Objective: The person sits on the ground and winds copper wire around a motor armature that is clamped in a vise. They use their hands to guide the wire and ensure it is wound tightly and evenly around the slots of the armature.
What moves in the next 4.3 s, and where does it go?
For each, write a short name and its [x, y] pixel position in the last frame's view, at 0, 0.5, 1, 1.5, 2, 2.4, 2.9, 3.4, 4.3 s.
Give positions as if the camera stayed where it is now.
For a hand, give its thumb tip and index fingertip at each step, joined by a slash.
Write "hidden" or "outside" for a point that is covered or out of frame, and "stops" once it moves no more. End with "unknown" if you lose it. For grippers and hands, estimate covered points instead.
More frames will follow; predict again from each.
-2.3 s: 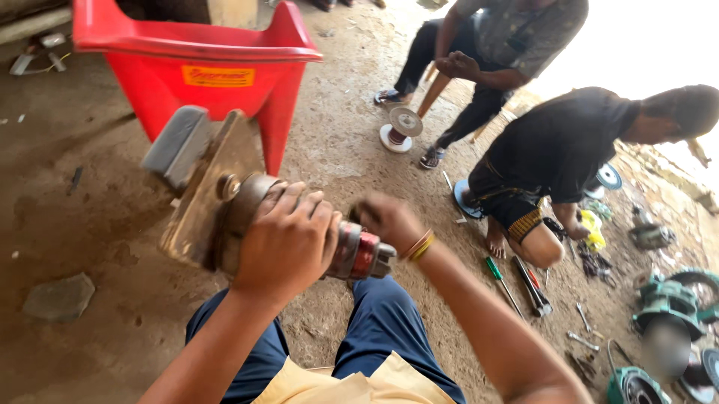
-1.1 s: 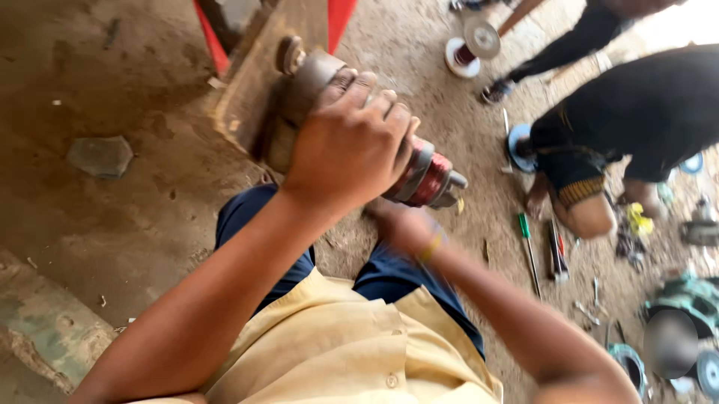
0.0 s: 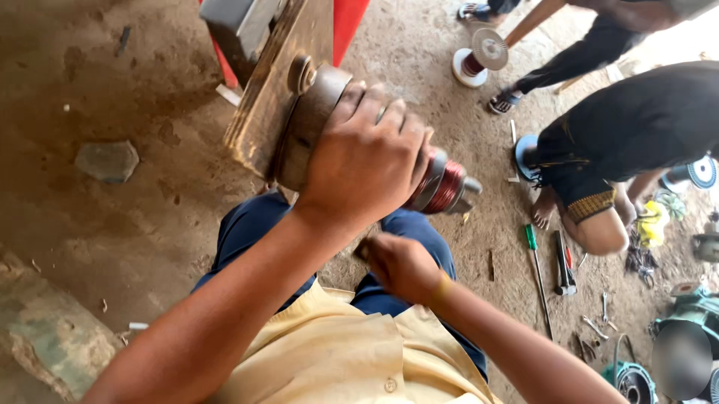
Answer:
small dark green pad: [364, 249] [379, 236] [389, 223] [405, 195] [422, 164] [438, 136] [440, 132] [444, 134] [415, 232]
left hand: [428, 140]/[405, 127] [433, 141]/[412, 127] [436, 145]/[418, 127] [430, 140]/[408, 128] [418, 140]/[394, 129] [417, 156]/[396, 146] [408, 161]/[387, 149] [403, 157]/[383, 144] [408, 153]/[386, 143]
right hand: [379, 244]/[375, 236] [387, 239]/[384, 228] [390, 222]/[386, 212] [385, 213]/[365, 199] [383, 201]/[375, 187] [442, 144]/[442, 146] [437, 144]/[435, 133] [442, 126]/[436, 126] [444, 235]/[446, 224]

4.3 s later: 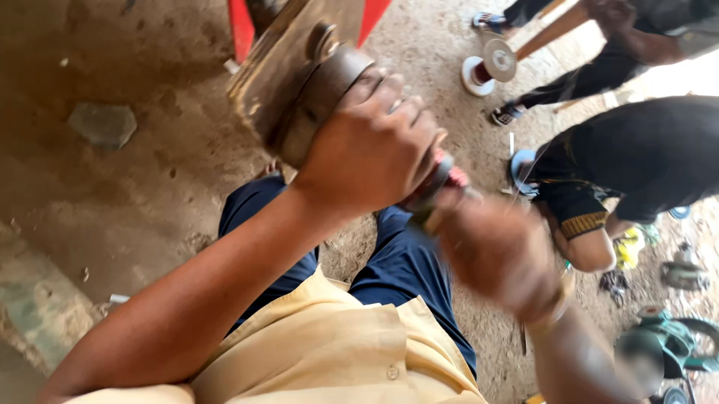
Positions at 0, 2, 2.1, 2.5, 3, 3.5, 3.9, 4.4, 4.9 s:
small dark green pad: [425, 224] [380, 208] [357, 242] [363, 228] [375, 219] [375, 222] hidden hidden hidden
left hand: [440, 140]/[417, 126] [440, 131]/[415, 121] [435, 134]/[412, 126] [435, 129]/[410, 118] [439, 132]/[415, 124] [440, 137]/[419, 123] [447, 139]/[426, 123] [449, 145]/[428, 132] [456, 138]/[448, 126]
right hand: [454, 231]/[458, 220] [376, 201]/[371, 187] [384, 248]/[374, 236] [373, 228]/[365, 216] [381, 218]/[374, 206] [384, 220]/[380, 208] [418, 166]/[414, 152] [419, 170]/[413, 163] [415, 175]/[416, 161]

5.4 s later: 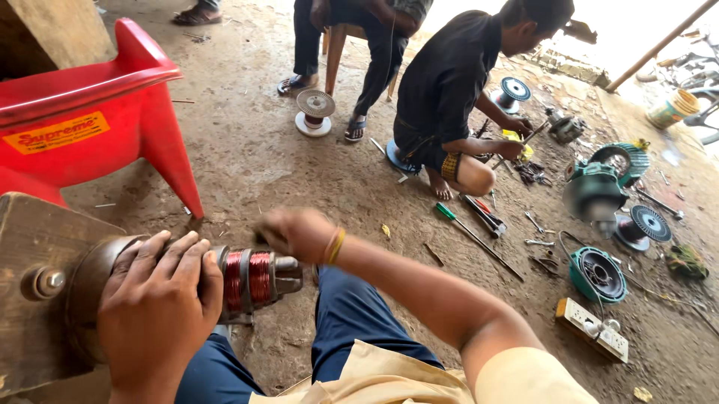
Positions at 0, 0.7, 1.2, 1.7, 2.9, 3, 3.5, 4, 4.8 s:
small dark green pad: [267, 232] [266, 337] [266, 323] [263, 310] [271, 350] [277, 259] [277, 293] [252, 317] [255, 361]
thin copper wire strand: hidden hidden hidden hidden hidden hidden hidden [317, 221] [283, 191]
right hand: [261, 250]/[252, 242] [275, 337]/[277, 330] [275, 324]/[266, 315] [266, 299]/[252, 293] [293, 342]/[284, 339] [294, 257]/[288, 258] [297, 288]/[292, 282] [279, 317]/[272, 315] [267, 354]/[261, 347]

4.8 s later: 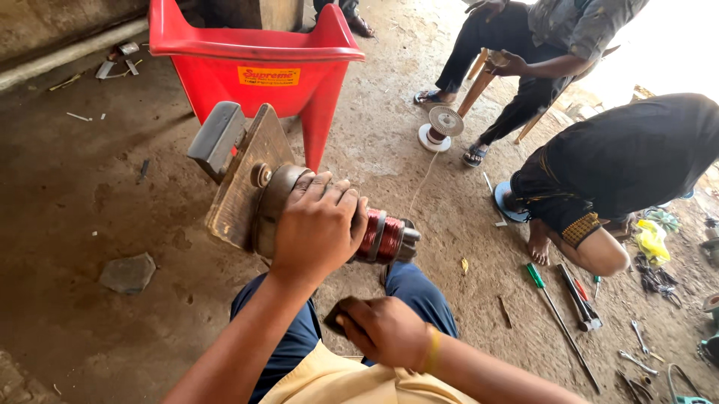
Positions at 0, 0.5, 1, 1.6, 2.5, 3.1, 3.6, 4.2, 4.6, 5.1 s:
small dark green pad: [338, 318] [357, 292] hidden hidden [371, 208] [346, 223] [315, 305] [354, 273] [390, 244] [370, 280]
thin copper wire strand: [422, 186] hidden hidden hidden hidden [440, 193] [444, 169] hidden hidden hidden
right hand: [350, 317]/[346, 309] [360, 293]/[346, 283] [359, 266]/[355, 249] [354, 270]/[346, 255] [374, 228]/[371, 219] [379, 232]/[370, 224] [344, 317]/[344, 298] [369, 251]/[362, 235] [407, 250]/[397, 250] [390, 285]/[386, 279]

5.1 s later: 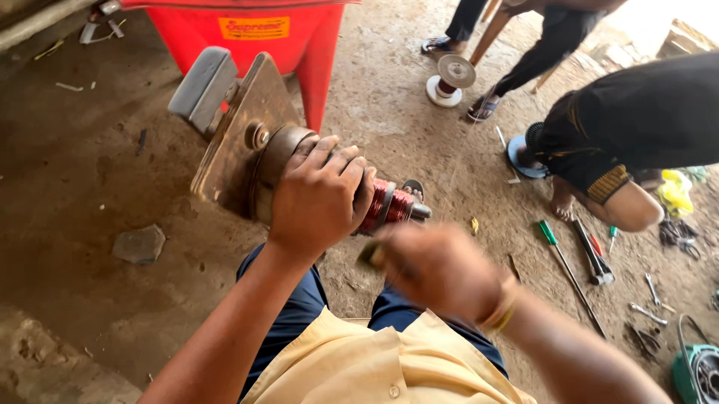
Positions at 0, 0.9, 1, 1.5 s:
small dark green pad: [372, 255] [432, 144] [405, 172] [388, 170]
left hand: [369, 177]/[358, 165] [374, 183]/[365, 168] [376, 179]/[366, 165] [358, 188]/[344, 171]
right hand: [393, 259]/[389, 253] [429, 158]/[421, 152] [405, 183]/[398, 174] [396, 184]/[390, 180]

